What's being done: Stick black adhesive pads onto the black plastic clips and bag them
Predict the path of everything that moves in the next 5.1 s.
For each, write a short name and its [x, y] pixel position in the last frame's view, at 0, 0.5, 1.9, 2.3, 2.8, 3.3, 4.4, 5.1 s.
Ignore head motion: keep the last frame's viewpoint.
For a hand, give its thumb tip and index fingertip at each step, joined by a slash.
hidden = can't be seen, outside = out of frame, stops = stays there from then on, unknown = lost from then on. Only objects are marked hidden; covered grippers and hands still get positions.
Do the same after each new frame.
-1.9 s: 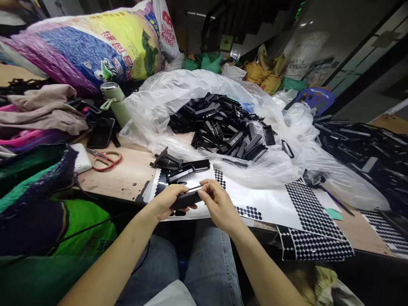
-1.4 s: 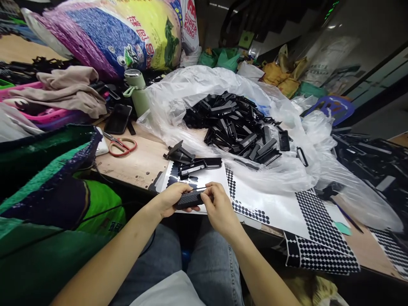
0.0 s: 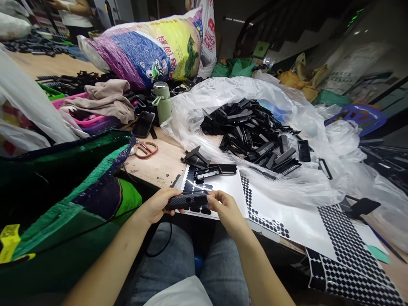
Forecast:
black plastic clip: [188, 201] [187, 204] outside hidden hidden hidden hidden hidden
black plastic clip: [207, 173] [207, 173] [207, 173] [205, 172] [216, 186] [215, 204] [184, 199] [194, 203]
left hand: [185, 191]/[184, 198] [185, 194]/[184, 202] outside [204, 180]/[205, 175] [226, 186]/[223, 182] [225, 196]/[228, 206] [183, 191]/[186, 197] [192, 195]/[195, 204]
right hand: [208, 194]/[210, 201] [208, 198]/[209, 203] [197, 225]/[201, 218] [234, 228]/[234, 234] [279, 216]/[278, 219] [247, 204]/[247, 210] [210, 185]/[211, 186] [200, 204]/[207, 200]

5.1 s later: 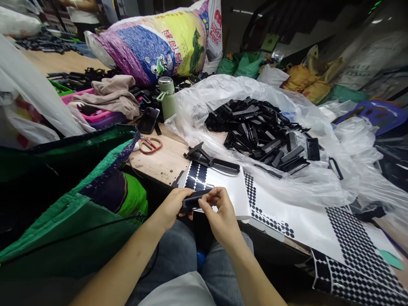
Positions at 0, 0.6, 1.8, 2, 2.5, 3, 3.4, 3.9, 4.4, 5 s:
black plastic clip: [225, 166] [225, 166] [225, 166] [225, 166] [227, 170] [219, 201] [216, 201] [201, 193] [179, 191] [176, 192]
right hand: [202, 199]/[208, 196] [201, 203]/[209, 202] [219, 208]/[226, 205] [240, 215]/[243, 215] [266, 206]/[266, 208] [244, 197]/[243, 203] [235, 198]/[233, 203] [220, 185]/[220, 185] [213, 184]/[213, 186] [205, 187]/[206, 192]

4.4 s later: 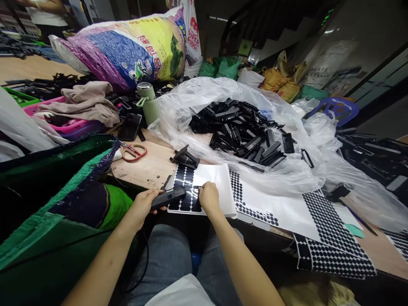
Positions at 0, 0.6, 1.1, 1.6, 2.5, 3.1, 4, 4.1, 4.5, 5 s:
black plastic clip: [168, 197] [165, 198] [170, 203] [170, 205] [169, 207] [168, 208] hidden hidden hidden hidden
left hand: [163, 190]/[166, 192] [160, 190]/[163, 192] [164, 192]/[169, 195] [163, 194]/[168, 197] [162, 196]/[169, 196] [162, 196]/[169, 196] [90, 185]/[56, 153] [185, 189]/[180, 173] [250, 162]/[251, 161] [250, 148]/[245, 144]
right hand: [202, 186]/[202, 188] [193, 190]/[194, 195] [188, 194]/[192, 200] [189, 196]/[192, 201] [190, 197]/[193, 203] [187, 197]/[194, 199] [206, 239]/[208, 249] [229, 241]/[231, 248] [324, 255]/[321, 255] [307, 232]/[298, 237]

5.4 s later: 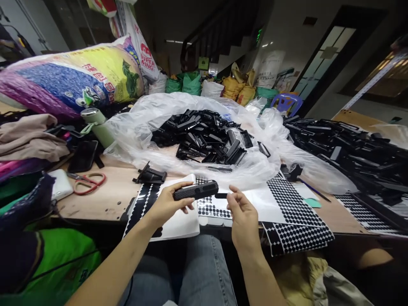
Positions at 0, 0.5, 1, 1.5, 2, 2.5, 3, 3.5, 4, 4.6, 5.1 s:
black plastic clip: [196, 191] [170, 222] [163, 227] [154, 233] [111, 240] [160, 226] [160, 228] [154, 227] hidden hidden hidden
black plastic clip: hidden hidden hidden hidden hidden hidden hidden hidden hidden [192, 156] [168, 203]
black oblong adhesive pad: [221, 196] [188, 217] hidden hidden hidden hidden hidden hidden hidden hidden hidden
left hand: [196, 197]/[194, 181] [169, 232]/[171, 209] [159, 240]/[164, 214] [151, 246]/[156, 221] [112, 243]/[115, 227] [154, 232]/[158, 219] [163, 233]/[165, 219] [151, 233]/[152, 219] unknown
right hand: [228, 196]/[228, 204] [195, 215]/[195, 218] [187, 220]/[189, 226] [178, 223]/[182, 229] [173, 202]/[173, 204] [212, 207]/[215, 210] [173, 221]/[173, 227] [169, 221]/[172, 221] [181, 217]/[186, 218] [220, 206]/[221, 208] [212, 187]/[212, 188]

